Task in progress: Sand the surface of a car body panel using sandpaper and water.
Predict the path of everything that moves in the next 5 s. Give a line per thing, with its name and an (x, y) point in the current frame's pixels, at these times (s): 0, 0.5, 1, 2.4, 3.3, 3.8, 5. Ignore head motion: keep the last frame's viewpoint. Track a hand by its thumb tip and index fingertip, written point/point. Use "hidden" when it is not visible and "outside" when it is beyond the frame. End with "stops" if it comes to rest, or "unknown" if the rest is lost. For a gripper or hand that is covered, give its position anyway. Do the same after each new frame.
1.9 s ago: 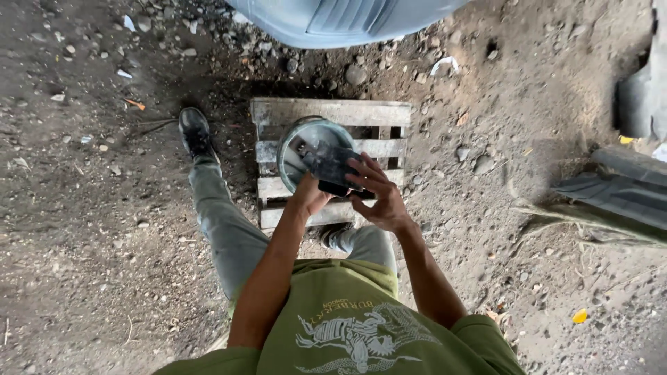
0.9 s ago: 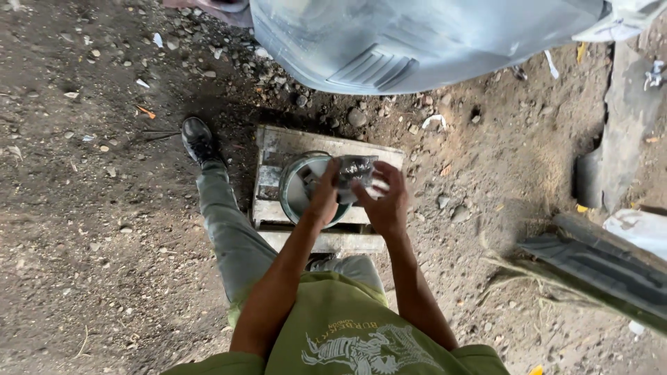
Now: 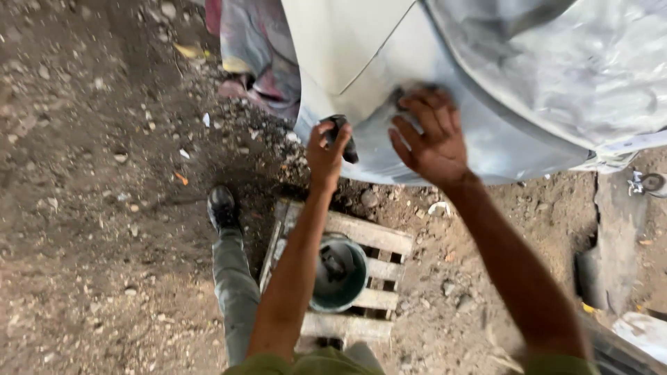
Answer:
dark sandpaper wrapped around a sanding block: (340, 138) (348, 126) (347, 80) (347, 116) (337, 106) (345, 106) (329, 105)
left hand: (350, 134)/(339, 131) (348, 118)/(339, 117) (336, 102)/(323, 102) (351, 107)/(336, 106) (351, 113)/(331, 100) (354, 113)/(336, 99) (338, 103)/(325, 102)
right hand: (392, 131)/(397, 119) (404, 112)/(416, 94) (416, 98)/(426, 76) (397, 95)/(412, 81) (396, 94)/(410, 78) (396, 92)/(411, 76) (393, 99)/(407, 79)

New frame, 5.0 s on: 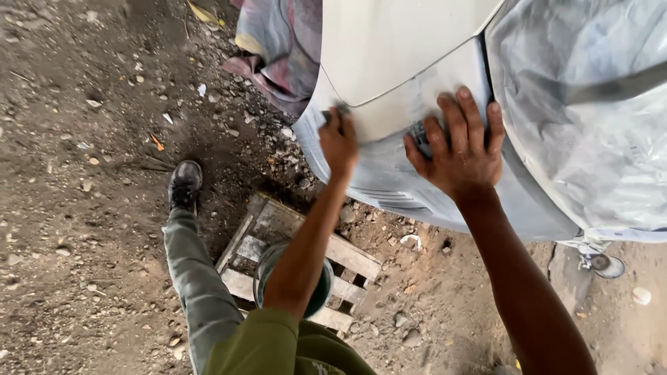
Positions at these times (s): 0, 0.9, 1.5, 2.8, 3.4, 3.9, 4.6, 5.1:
dark sandpaper wrapped around a sanding block: (337, 117) (362, 142) (346, 137) (277, 180) (333, 120) (339, 126) (363, 143) (352, 130)
left hand: (346, 118)/(332, 113) (372, 147)/(354, 125) (364, 148)/(346, 126) (282, 176)/(269, 168) (343, 124)/(329, 112) (362, 142)/(352, 125) (374, 156)/(360, 133) (358, 136)/(354, 113)
right hand: (412, 136)/(433, 119) (410, 141)/(434, 123) (413, 142)/(438, 122) (425, 231)/(444, 204) (404, 145)/(413, 112) (406, 150)/(406, 114) stops

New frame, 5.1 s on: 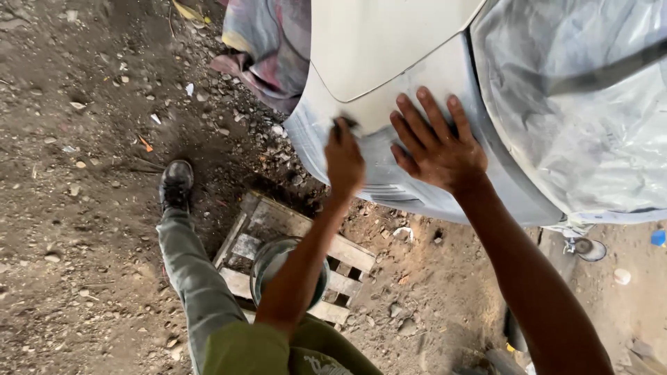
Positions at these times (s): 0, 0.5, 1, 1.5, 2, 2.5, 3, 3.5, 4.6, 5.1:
dark sandpaper wrapped around a sanding block: (345, 127) (330, 114) (337, 126) (326, 124) (353, 135) (341, 134) (325, 126) (362, 145) (324, 119) (341, 126)
left hand: (351, 133)/(347, 111) (354, 135)/(341, 115) (349, 129)/(331, 119) (337, 124)/(334, 120) (367, 145)/(351, 133) (348, 136)/(349, 131) (334, 127)/(327, 125) (375, 157)/(357, 142) (328, 113)/(318, 115) (346, 118)/(341, 121)
right hand: (395, 143)/(397, 109) (395, 144)/(397, 110) (392, 141)/(397, 107) (391, 143)/(396, 109) (390, 148)/(395, 115) (387, 143)/(394, 109) (386, 144)/(394, 107) (385, 145)/(395, 106) (383, 145)/(394, 112) (380, 140)/(393, 106)

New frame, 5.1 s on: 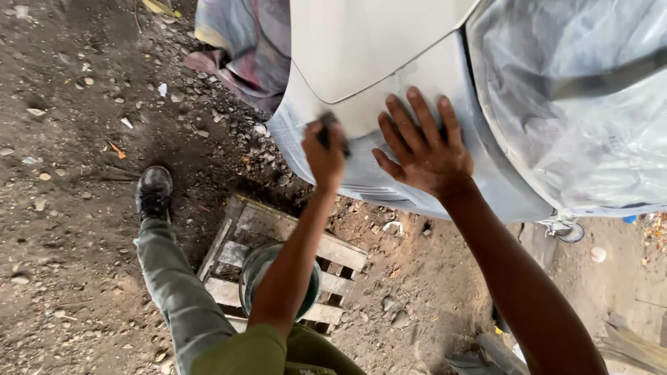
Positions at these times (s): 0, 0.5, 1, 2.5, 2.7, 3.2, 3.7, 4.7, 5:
dark sandpaper wrapped around a sanding block: (331, 131) (333, 127) (313, 120) (321, 129) (327, 134) (344, 144) (320, 129) (328, 128) (342, 141)
left hand: (336, 124)/(331, 125) (340, 121)/(338, 126) (314, 111)/(310, 115) (324, 124)/(324, 131) (337, 130)/(337, 133) (357, 151)/(350, 138) (328, 130)/(316, 122) (350, 136)/(347, 128) (355, 146)/(352, 134)

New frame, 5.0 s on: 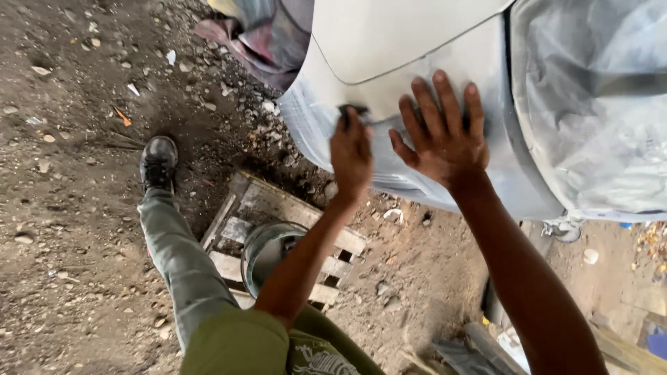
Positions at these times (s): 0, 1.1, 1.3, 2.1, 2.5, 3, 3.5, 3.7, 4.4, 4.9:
dark sandpaper wrapped around a sanding block: (353, 116) (323, 104) (351, 112) (330, 91) (321, 102) (340, 114) (339, 109) (321, 97) (319, 102) (335, 114)
left hand: (367, 122)/(364, 109) (334, 105)/(321, 98) (368, 120)/(361, 98) (343, 94)/(327, 83) (364, 128)/(355, 103) (350, 118)/(352, 105) (349, 109)/(352, 107) (338, 101)/(328, 98) (332, 103)/(322, 95) (346, 119)/(330, 108)
right hand: (394, 125)/(412, 96) (392, 126)/(410, 94) (390, 125)/(407, 94) (412, 155)/(409, 123) (411, 151)/(406, 113) (406, 146)/(402, 106) (404, 141)/(401, 101) (402, 139)/(401, 100) (412, 144)/(409, 114) (424, 161)/(425, 130)

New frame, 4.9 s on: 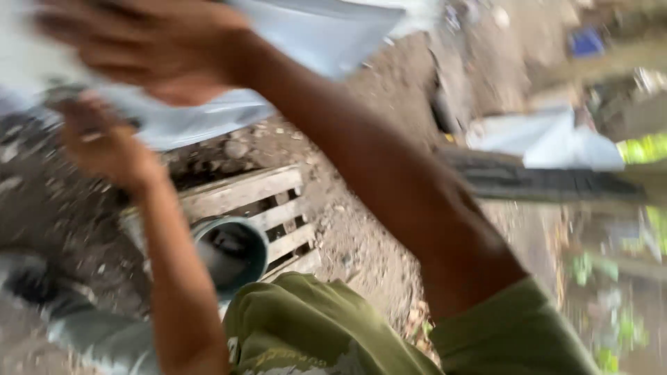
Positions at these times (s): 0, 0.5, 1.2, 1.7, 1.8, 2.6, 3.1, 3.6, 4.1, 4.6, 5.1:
dark sandpaper wrapped around a sanding block: (83, 104) (111, 112) (91, 104) (83, 111) (90, 105) (46, 112) (30, 108) (88, 111) (51, 94) (55, 101) (108, 121)
left hand: (99, 100)/(74, 99) (87, 96)/(63, 82) (88, 103)/(74, 94) (83, 102)/(75, 99) (87, 104)/(82, 103) (72, 106)/(58, 98) (55, 101)/(14, 82) (79, 104)/(54, 96) (59, 87)/(47, 84) (50, 91)/(38, 87) (68, 101)/(49, 101)
right hand: (219, 82)/(173, 45) (259, 66)/(222, 27) (145, 84)/(93, 51) (146, 92)/(83, 50) (151, 90)/(78, 46) (126, 91)/(66, 44) (121, 89)/(65, 46) (120, 95)/(58, 50) (121, 94)/(56, 50) (117, 92)/(58, 50) (121, 95)/(63, 50)

